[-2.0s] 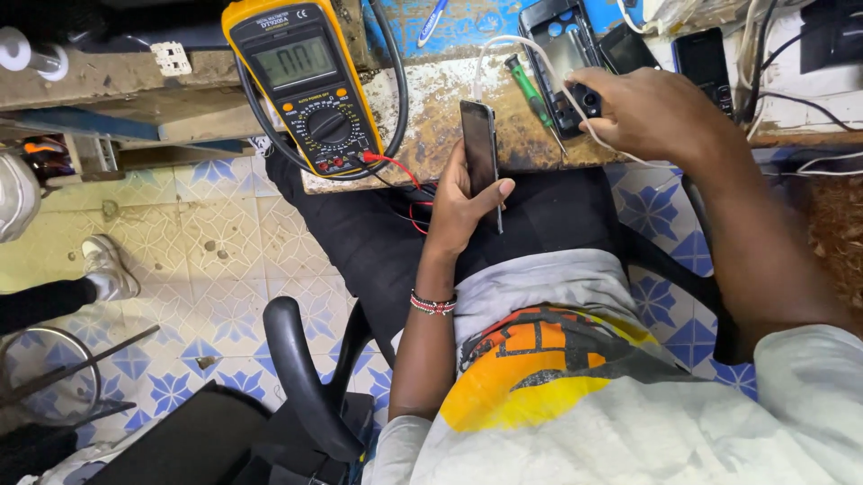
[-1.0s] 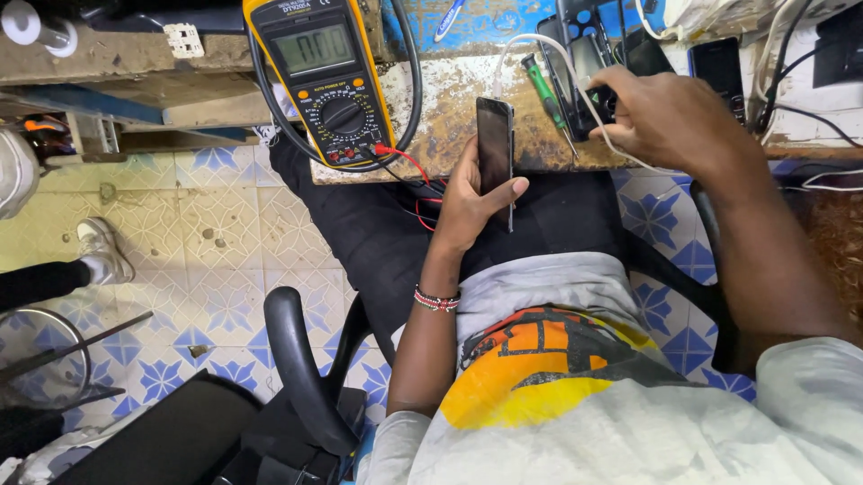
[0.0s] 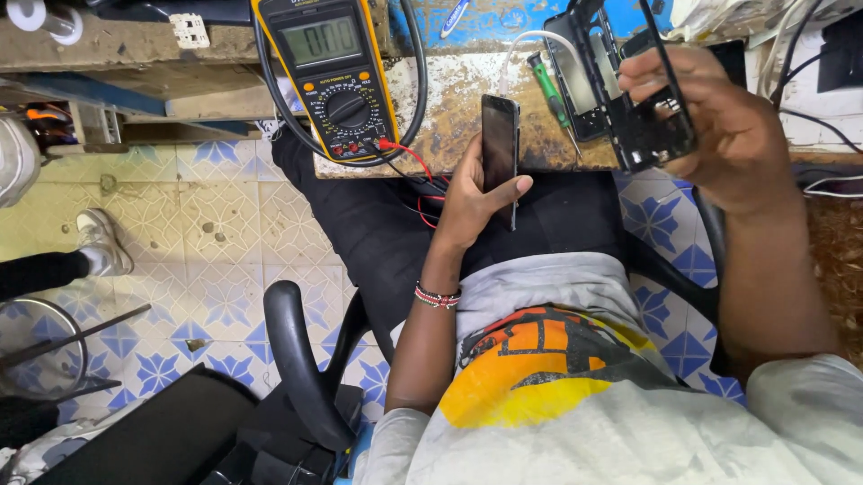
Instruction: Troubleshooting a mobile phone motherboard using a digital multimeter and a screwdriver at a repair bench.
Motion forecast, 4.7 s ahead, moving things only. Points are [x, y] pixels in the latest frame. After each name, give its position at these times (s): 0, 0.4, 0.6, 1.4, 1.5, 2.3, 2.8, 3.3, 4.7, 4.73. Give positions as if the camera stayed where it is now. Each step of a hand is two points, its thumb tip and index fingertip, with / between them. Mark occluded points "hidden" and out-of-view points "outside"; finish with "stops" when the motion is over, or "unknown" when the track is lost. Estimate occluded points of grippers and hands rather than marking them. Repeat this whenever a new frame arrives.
opened black smartphone: [500, 154] [501, 155] [501, 155] [500, 153] [500, 153] [503, 152] [502, 152] [499, 157] [497, 231] [498, 231]
black phone midframe: [628, 78] [640, 108] [632, 112] [770, 127] [758, 137] [664, 165] [610, 193] [697, 151] [480, 108] [480, 108]
white charging cable: [564, 43] [541, 34] [539, 34] [577, 60] [576, 61] [577, 60] [577, 58] [575, 62] [578, 189] [578, 190]
left hand: [528, 176]/[507, 121] [529, 175]/[506, 120] [529, 175]/[507, 120] [529, 176]/[508, 123] [530, 176]/[509, 123] [530, 177]/[511, 127] [531, 176]/[509, 124] [526, 181]/[507, 128] [500, 276]/[488, 200] [501, 276]/[488, 200]
right hand: [672, 160]/[640, 98] [701, 227]/[662, 149] [698, 235]/[655, 157] outside/[795, 118] outside/[783, 121] [675, 169]/[651, 182] [623, 174]/[613, 205] [728, 113]/[702, 158] [584, 143]/[638, 96] [580, 144]/[637, 93]

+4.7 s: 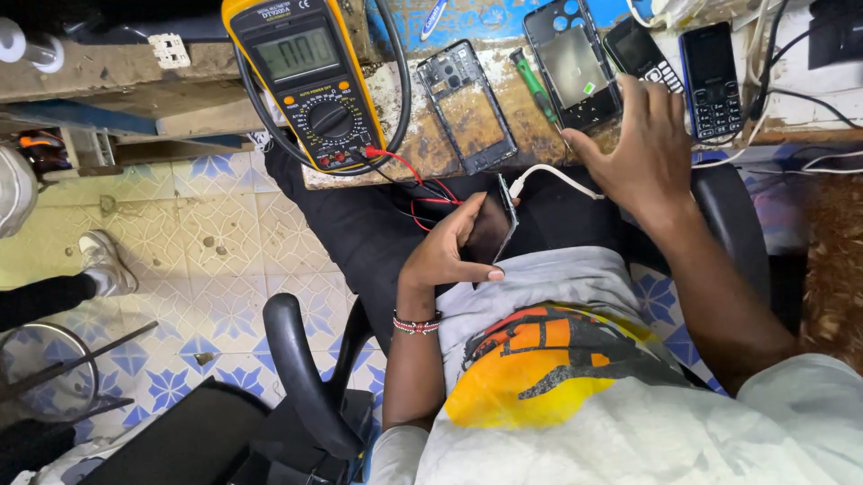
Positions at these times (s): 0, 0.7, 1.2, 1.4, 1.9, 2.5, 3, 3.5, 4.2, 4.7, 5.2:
opened black smartphone: [491, 226] [488, 222] [513, 207] [518, 203] [521, 194] [520, 195] [521, 177] [501, 190] [548, 208] [522, 198] [520, 192]
phone back cover: [572, 65] [572, 65] [598, 56] [616, 44] [630, 40] [631, 37] [595, 42] [582, 43] [577, 68] stops
green screwdriver: [537, 93] [537, 93] [537, 93] [537, 93] [537, 93] [537, 93] [537, 93] [537, 93] [512, 100] [580, 53] [716, 98]
white charging cable: [569, 181] [565, 169] [572, 142] [572, 141] [561, 134] [551, 140] [576, 106] [558, 93] [640, 149] [605, 137] [584, 94]
left hand: [496, 272]/[479, 196] [497, 262]/[477, 190] [536, 250]/[522, 171] [543, 245]/[531, 183] [549, 232]/[527, 164] [545, 230]/[523, 163] [559, 198]/[516, 173] [542, 211]/[468, 167] [560, 251]/[533, 172] [543, 241]/[505, 154] [549, 223]/[506, 154]
right hand: [567, 134]/[622, 79] [555, 136]/[615, 69] [554, 139]/[618, 58] [556, 134]/[628, 51] [561, 131]/[636, 44] [562, 135]/[632, 45] [556, 128]/[621, 51] [570, 115]/[616, 57] [536, 146]/[554, 146] [589, 134]/[590, 130] [633, 142]/[632, 136]

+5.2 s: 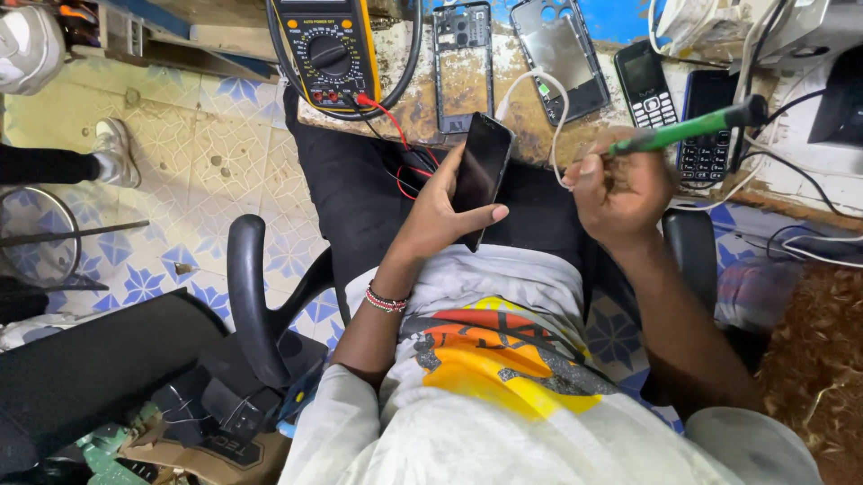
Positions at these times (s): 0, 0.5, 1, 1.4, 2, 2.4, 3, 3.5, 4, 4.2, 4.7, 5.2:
opened black smartphone: [481, 175] [487, 181] [490, 186] [488, 185] [489, 187] [491, 187] [490, 188] [489, 189] [491, 186] [491, 180] [492, 178] [503, 176]
green screwdriver: [674, 132] [602, 189] [591, 183] [585, 188] [585, 183] [582, 184] [579, 184] [582, 185] [584, 184] [584, 179] [593, 169] [602, 171]
white charging cable: [562, 97] [562, 80] [564, 81] [558, 77] [561, 78] [564, 74] [564, 75] [566, 74] [563, 72] [558, 68] [556, 61] [560, 58]
left hand: [498, 211]/[480, 136] [513, 209]/[495, 140] [504, 214]/[502, 169] [504, 209]/[501, 174] [504, 214]/[503, 172] [505, 216]/[503, 170] [505, 211]/[503, 164] [507, 214]/[504, 162] [509, 207]/[504, 161] [508, 202]/[499, 156] [526, 197]/[504, 144] [544, 193]/[516, 146]
right hand: [589, 153]/[592, 149] [530, 176]/[542, 170] [521, 179]/[527, 170] [512, 188]/[518, 176] [517, 183]/[520, 169] [518, 183]/[519, 171] [521, 186]/[522, 174] [524, 187]/[523, 174] [521, 187]/[522, 175] [524, 183]/[525, 173] [542, 171]/[540, 163] [549, 165]/[547, 159]

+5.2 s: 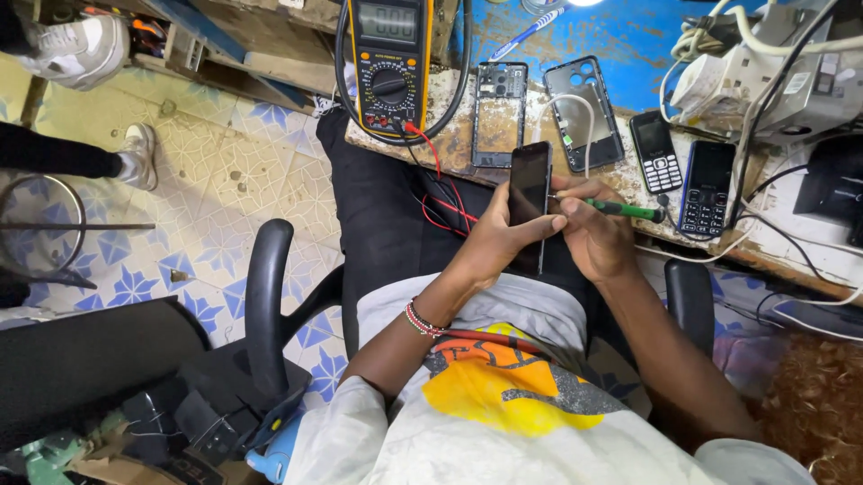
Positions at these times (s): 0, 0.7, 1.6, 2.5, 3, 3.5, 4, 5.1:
left hand: [567, 219]/[542, 180] [562, 219]/[536, 181] [568, 222]/[532, 170] stops

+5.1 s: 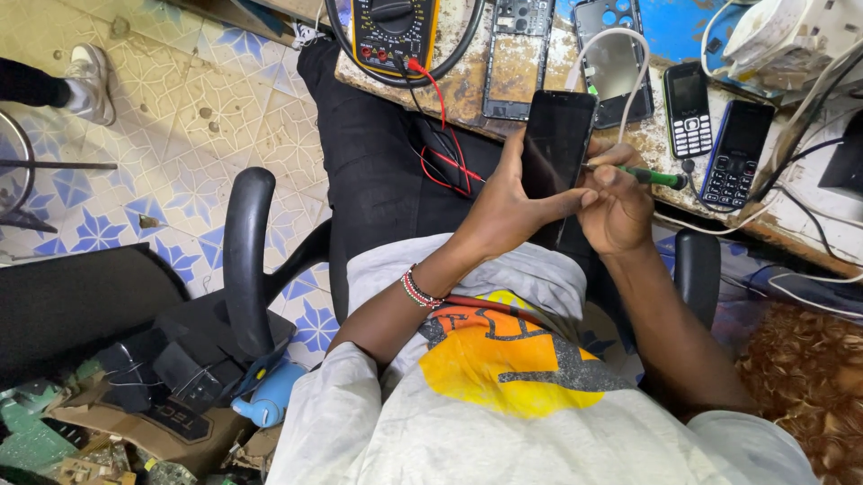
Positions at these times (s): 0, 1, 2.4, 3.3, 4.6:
green screwdriver: [643, 175] [643, 175] [663, 177] stops
white charging cable: [643, 44] [646, 46] [641, 63] [645, 68] [650, 72]
left hand: [591, 191]/[549, 121] [594, 190]/[552, 121] [524, 135]/[592, 168] [525, 134]/[589, 167] [529, 140]/[586, 172]
right hand: [600, 166]/[599, 165] [596, 165]/[594, 162] [585, 156]/[591, 149] stops

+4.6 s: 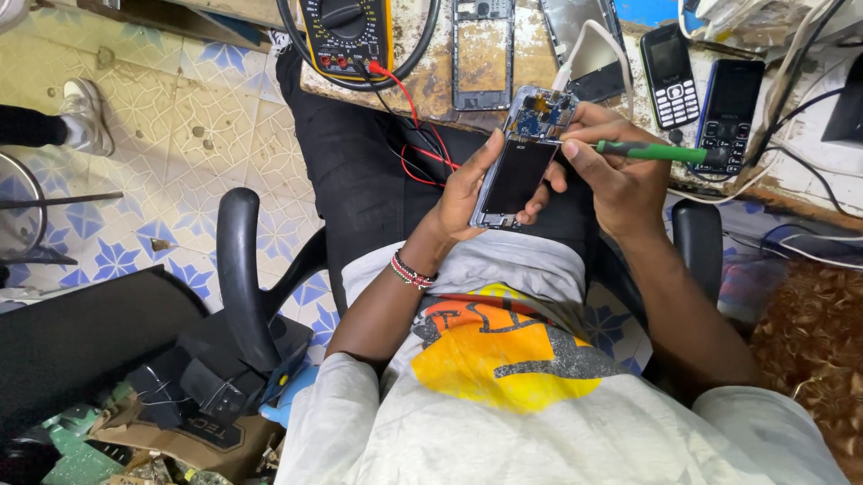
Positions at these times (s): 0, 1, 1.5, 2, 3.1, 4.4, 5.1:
opened black smartphone: [525, 159] [522, 162] [523, 158] [523, 159] [525, 159] [535, 173] [558, 183]
green screwdriver: [647, 151] [645, 151] [645, 149] [645, 149] [644, 147] [646, 140] [654, 134]
white charging cable: [616, 46] [613, 43] [613, 39] [613, 41] [614, 40] [650, 48] [686, 53]
left hand: [499, 132]/[562, 158] [499, 133]/[563, 154] [498, 128]/[558, 153] [498, 128]/[559, 154] [499, 130]/[562, 146] [517, 175]/[569, 153] [545, 198]/[570, 148]
right hand: [558, 139]/[565, 129] [552, 140]/[559, 129] [549, 138]/[558, 127] [551, 139]/[560, 128] [550, 136]/[557, 126] [570, 145]/[574, 138] [592, 156]/[590, 146]

